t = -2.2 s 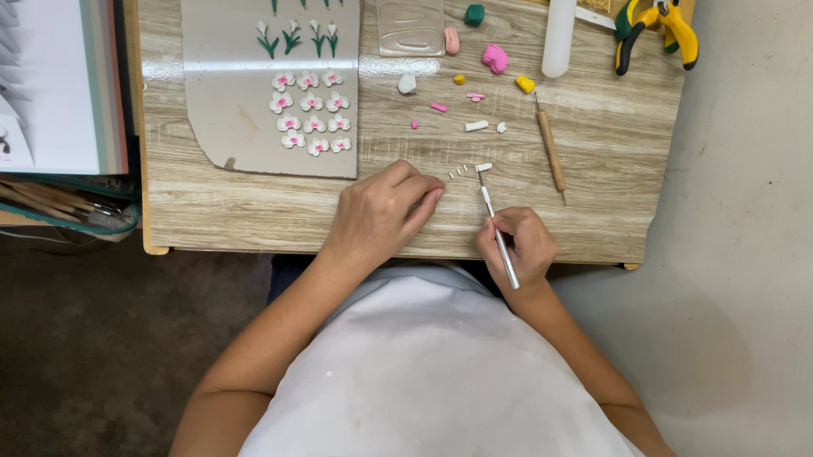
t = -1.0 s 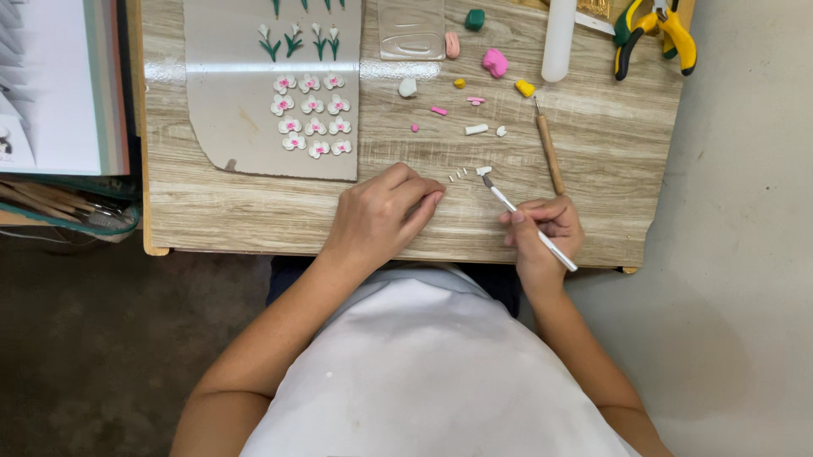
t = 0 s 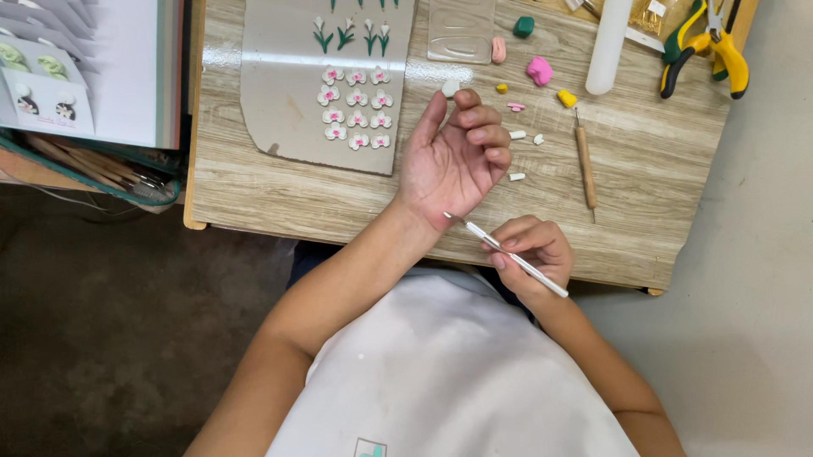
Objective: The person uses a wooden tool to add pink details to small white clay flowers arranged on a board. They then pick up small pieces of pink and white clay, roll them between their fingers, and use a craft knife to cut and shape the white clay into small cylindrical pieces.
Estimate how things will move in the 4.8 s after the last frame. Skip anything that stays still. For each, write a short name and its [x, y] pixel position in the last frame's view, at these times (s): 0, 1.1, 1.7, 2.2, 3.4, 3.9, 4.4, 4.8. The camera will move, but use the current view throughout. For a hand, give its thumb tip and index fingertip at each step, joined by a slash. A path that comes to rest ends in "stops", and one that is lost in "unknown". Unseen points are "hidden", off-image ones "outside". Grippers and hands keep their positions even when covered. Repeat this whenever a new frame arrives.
silver craft knife: [508, 255] [499, 258] [525, 247] [461, 236] [459, 231] stops
left hand: [438, 96]/[462, 96] [434, 98]/[469, 101] [442, 97]/[473, 112] [443, 97]/[481, 118] [446, 99]/[492, 127] [441, 101]/[487, 130] [434, 101]/[479, 127] [428, 104]/[472, 129]
right hand: [494, 255]/[516, 247] [484, 259]/[497, 254] [541, 260]/[515, 250] [465, 241]/[449, 240] [461, 235]/[456, 242] [459, 232]/[451, 238] stops

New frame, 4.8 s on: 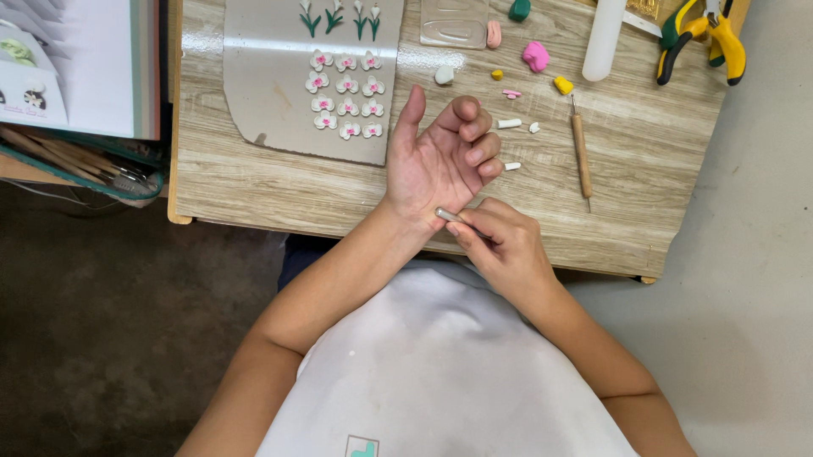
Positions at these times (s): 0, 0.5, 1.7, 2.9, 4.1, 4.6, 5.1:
left hand: [421, 91]/[468, 118] [410, 91]/[471, 110] [415, 84]/[461, 107] [400, 81]/[458, 109] [393, 77]/[449, 98] [390, 79]/[451, 106] [391, 81]/[458, 111]

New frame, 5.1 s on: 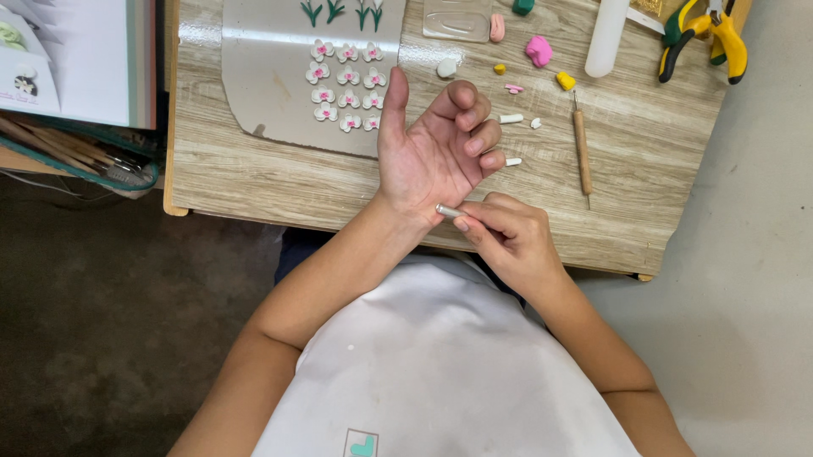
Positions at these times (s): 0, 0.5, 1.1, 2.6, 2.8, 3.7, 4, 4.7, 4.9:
silver craft knife: [453, 215] [453, 214] [463, 210] [513, 224] [496, 245] [489, 251] [506, 250] [478, 271] [480, 278]
small white clay petal piece: [438, 207] [438, 206] [442, 207] [454, 218] [451, 221] [452, 220] [452, 218] [444, 220] [442, 221]
left hand: [396, 72]/[464, 104] [395, 70]/[462, 108] [391, 70]/[469, 115] [363, 90]/[447, 128] [422, 82]/[475, 116] [440, 88]/[494, 124] [431, 87]/[484, 118] [429, 87]/[485, 118] [419, 83]/[471, 109]
right hand: [459, 219]/[446, 208] [459, 218]/[447, 208] [469, 218]/[461, 192] [461, 219]/[465, 212] [459, 219]/[463, 214] [458, 223]/[460, 217] [461, 228]/[467, 216] [452, 236]/[453, 227] [450, 245]/[447, 226]

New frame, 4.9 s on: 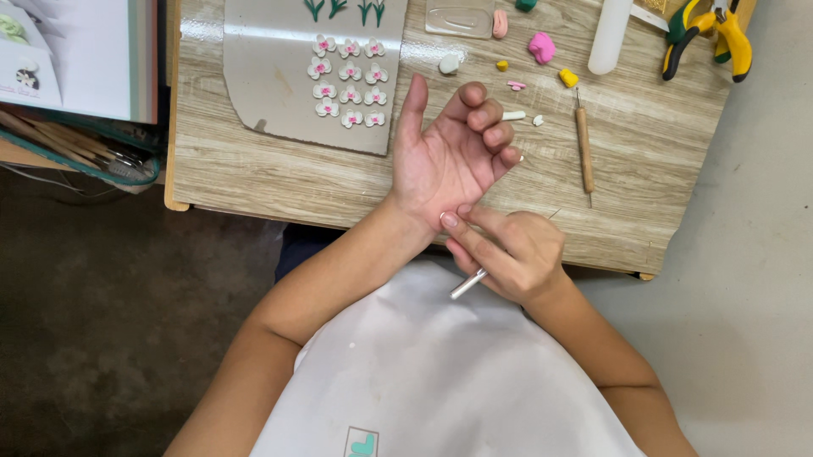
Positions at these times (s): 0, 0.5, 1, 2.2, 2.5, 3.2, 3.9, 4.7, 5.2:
silver craft knife: [480, 274] [499, 279] [464, 232] [453, 214] [453, 215] [450, 220] [474, 238] [502, 216] [560, 202]
small white clay petal piece: [442, 217] [441, 215] [441, 213] [446, 207] [444, 207] [438, 211] [441, 220] [471, 199] [460, 189]
left hand: [420, 79]/[472, 104] [412, 74]/[463, 91] [405, 72]/[460, 87] [390, 85]/[472, 123] [381, 81]/[462, 116] [390, 72]/[450, 90] [405, 84]/[464, 104] [470, 198]/[475, 193] [460, 195]/[458, 185]
right hand: [451, 242]/[448, 222] [463, 244]/[456, 223] [466, 235]/[440, 237] [453, 221]/[443, 228] [452, 221]/[443, 222] [453, 226]/[440, 226] [450, 225]/[446, 209] [473, 197]/[474, 191] [525, 183]/[514, 175]

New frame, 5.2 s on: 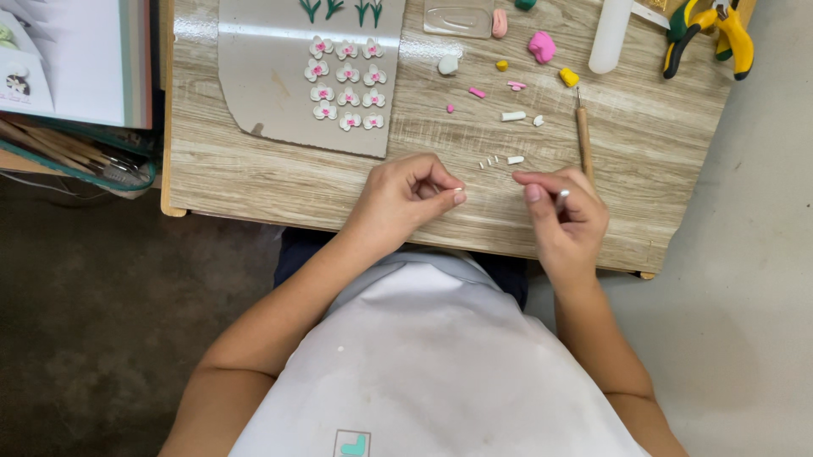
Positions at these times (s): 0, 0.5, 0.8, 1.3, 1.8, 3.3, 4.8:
silver craft knife: [561, 203] [599, 219] [585, 213] [585, 201] [587, 198] [540, 223] [487, 240]
small white clay slice: [481, 165] [481, 165] [481, 165] hidden hidden [493, 197] [441, 223]
left hand: [460, 197]/[458, 187] [460, 165]/[462, 161] [438, 151]/[458, 136] [478, 162]/[480, 161] [477, 154]/[473, 162] [475, 152]/[497, 159] [479, 118]/[494, 117]
right hand: [526, 184]/[515, 176] [640, 192]/[592, 173] [651, 200]/[574, 191] [591, 195]/[577, 180] [592, 194]/[577, 182] [492, 197]/[504, 186] [450, 227]/[449, 216]

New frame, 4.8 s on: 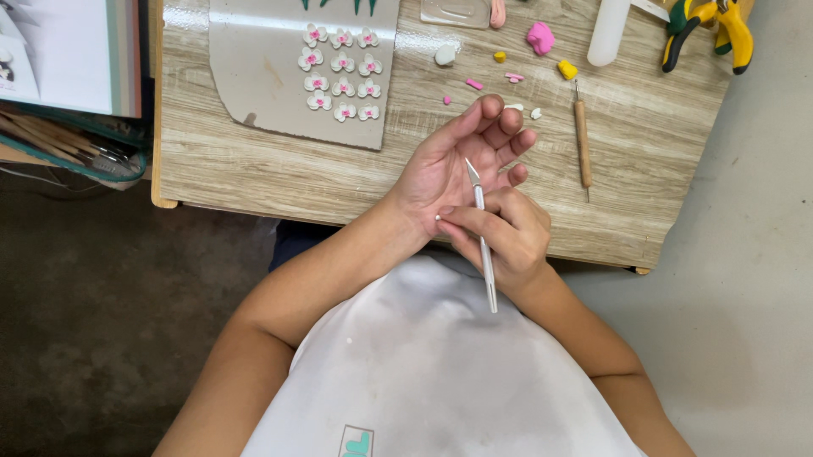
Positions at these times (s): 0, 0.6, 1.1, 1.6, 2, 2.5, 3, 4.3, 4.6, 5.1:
silver craft knife: [483, 235] [483, 233] [496, 239] [570, 219] [469, 217] [459, 218] [456, 219] stops
left hand: [476, 110]/[492, 109] [477, 112]/[492, 113] [472, 111]/[489, 111] [433, 70]/[475, 88] [434, 69]/[482, 94] [444, 77]/[495, 108] [451, 83]/[506, 116] [434, 72]/[497, 114] [418, 72]/[489, 110] [417, 74]/[486, 115]
right hand: [445, 221]/[444, 210] [441, 223]/[448, 210] [453, 230]/[456, 212] [552, 257]/[568, 218] [480, 221]/[458, 228] [470, 223]/[450, 232] [465, 225]/[447, 233] [465, 223]/[443, 230] [462, 222]/[436, 240] [460, 222]/[448, 225]

